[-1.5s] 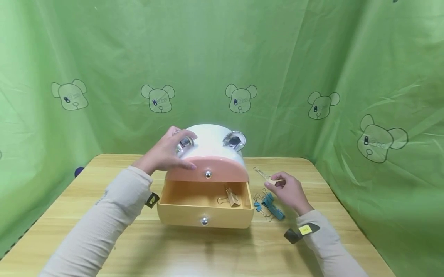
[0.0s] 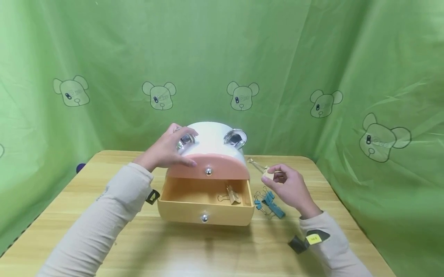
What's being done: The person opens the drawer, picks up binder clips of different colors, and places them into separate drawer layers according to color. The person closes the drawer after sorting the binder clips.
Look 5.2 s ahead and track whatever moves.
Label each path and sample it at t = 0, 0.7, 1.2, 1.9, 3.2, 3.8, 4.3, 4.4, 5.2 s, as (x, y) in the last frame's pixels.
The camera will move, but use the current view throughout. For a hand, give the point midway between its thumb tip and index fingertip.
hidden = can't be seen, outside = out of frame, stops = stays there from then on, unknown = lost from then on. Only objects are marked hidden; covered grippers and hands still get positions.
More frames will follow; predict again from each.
yellow binder clip: (266, 175) (264, 175) (261, 177) (255, 180) (244, 187) (239, 187) (233, 189) (229, 193) (231, 193)
left hand: (208, 150) (208, 150) (208, 150) (208, 150) (208, 150) (209, 151) (209, 150) (209, 150) (203, 142)
right hand: (275, 175) (272, 177) (269, 179) (263, 183) (253, 190) (249, 191) (244, 190) (244, 189) (246, 183)

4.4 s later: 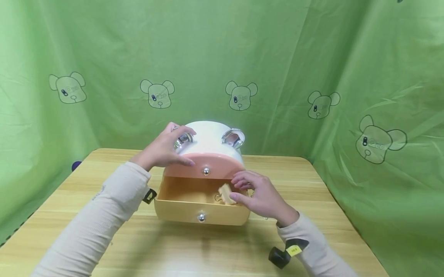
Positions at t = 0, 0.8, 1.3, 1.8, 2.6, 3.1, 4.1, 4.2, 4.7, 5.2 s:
yellow drawer with silver knob: (203, 204) (203, 204) (203, 204) (202, 204) (203, 198) (203, 194) (205, 189) stops
left hand: (207, 150) (201, 141) (182, 153) (181, 176) (186, 176) (187, 172) (185, 171) stops
right hand: (241, 189) (244, 183) (258, 175) (256, 182) (251, 181) (250, 176) (252, 173) stops

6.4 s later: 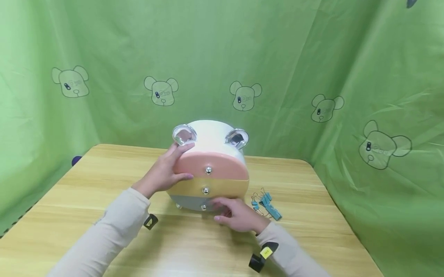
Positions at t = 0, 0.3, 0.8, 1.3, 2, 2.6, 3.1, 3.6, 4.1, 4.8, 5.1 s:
grey drawer with silver knob: (204, 204) (204, 204) (204, 204) (204, 204) (204, 205) (203, 205) (204, 205) (203, 205) (204, 207) (204, 215) (203, 218)
right hand: (222, 209) (217, 211) (212, 212) (211, 212) (213, 207) (212, 208) (211, 211) (210, 209) (210, 214) (209, 231) (207, 238)

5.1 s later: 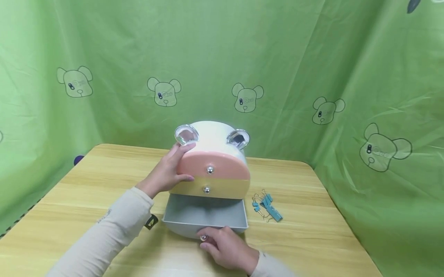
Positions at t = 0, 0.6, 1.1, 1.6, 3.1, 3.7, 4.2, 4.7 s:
right hand: (209, 238) (209, 241) (214, 234) (244, 201) (278, 205) stops

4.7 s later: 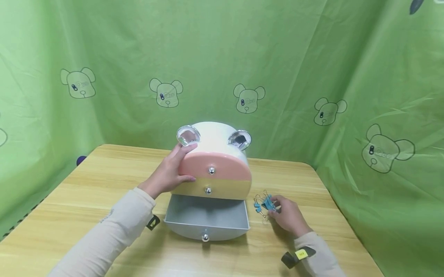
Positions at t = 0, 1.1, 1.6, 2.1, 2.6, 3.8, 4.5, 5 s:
large blue binder clip: (271, 209) (268, 205) (264, 203) (260, 203) (257, 202) (239, 205) (235, 205) (234, 206)
right hand: (279, 204) (273, 200) (270, 198) (267, 198) (262, 198) (245, 201) (242, 203) (241, 204)

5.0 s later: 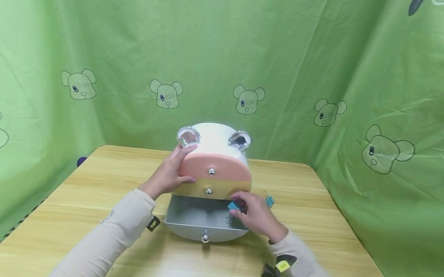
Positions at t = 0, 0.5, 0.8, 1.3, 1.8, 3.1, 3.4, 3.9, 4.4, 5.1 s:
large blue binder clip: (234, 207) (216, 223) (202, 219) stops
right hand: (241, 205) (240, 205) (242, 203) (251, 201) (262, 195) (273, 202) (274, 202) (275, 198) stops

